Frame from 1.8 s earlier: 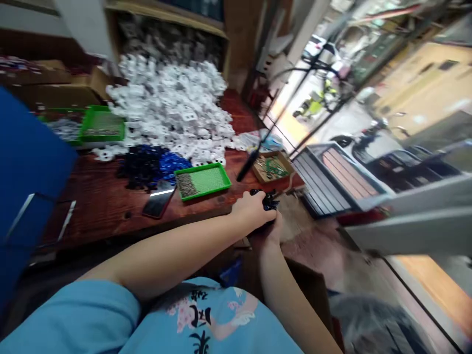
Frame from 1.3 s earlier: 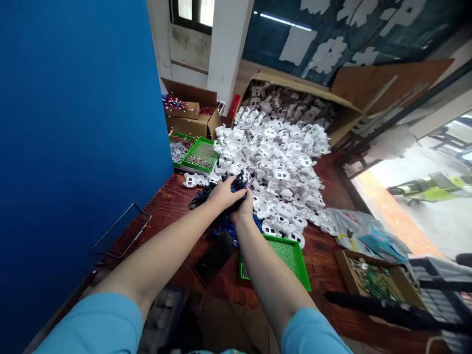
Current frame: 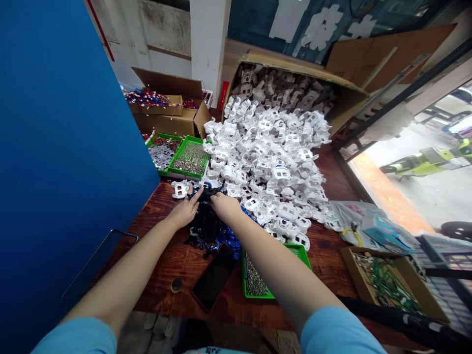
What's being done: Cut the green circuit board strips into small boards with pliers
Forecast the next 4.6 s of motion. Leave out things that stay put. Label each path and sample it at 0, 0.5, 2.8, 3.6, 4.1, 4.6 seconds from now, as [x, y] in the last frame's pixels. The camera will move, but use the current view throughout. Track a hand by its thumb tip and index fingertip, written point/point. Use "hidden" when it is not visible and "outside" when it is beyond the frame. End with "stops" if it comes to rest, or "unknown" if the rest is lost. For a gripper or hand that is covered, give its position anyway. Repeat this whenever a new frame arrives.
left hand: [199, 204]/[202, 190] [194, 206]/[206, 186] outside outside unknown

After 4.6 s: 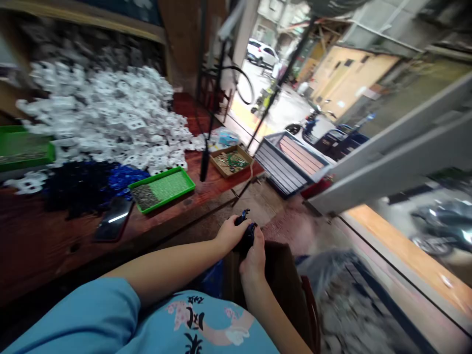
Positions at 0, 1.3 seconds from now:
handful of dark blue plastic parts: [246, 232] [63, 176]
left hand: [250, 220]/[246, 222] [42, 174]/[46, 171]

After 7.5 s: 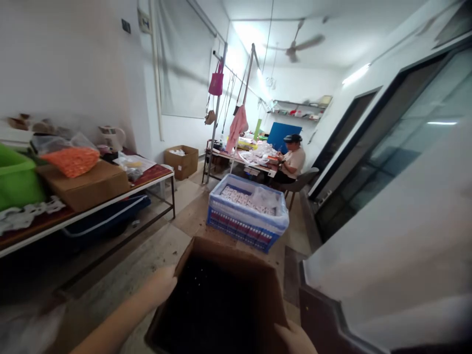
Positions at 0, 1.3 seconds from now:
cardboard box of dark parts: [220, 303] [208, 149]
left hand: [177, 275]/[183, 277] [195, 147]/[195, 148]

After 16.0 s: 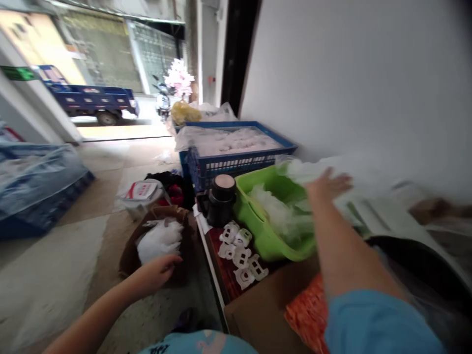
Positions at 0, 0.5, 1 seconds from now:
left hand: [176, 269]/[185, 264] [112, 316]/[119, 308] [113, 268]/[120, 266]

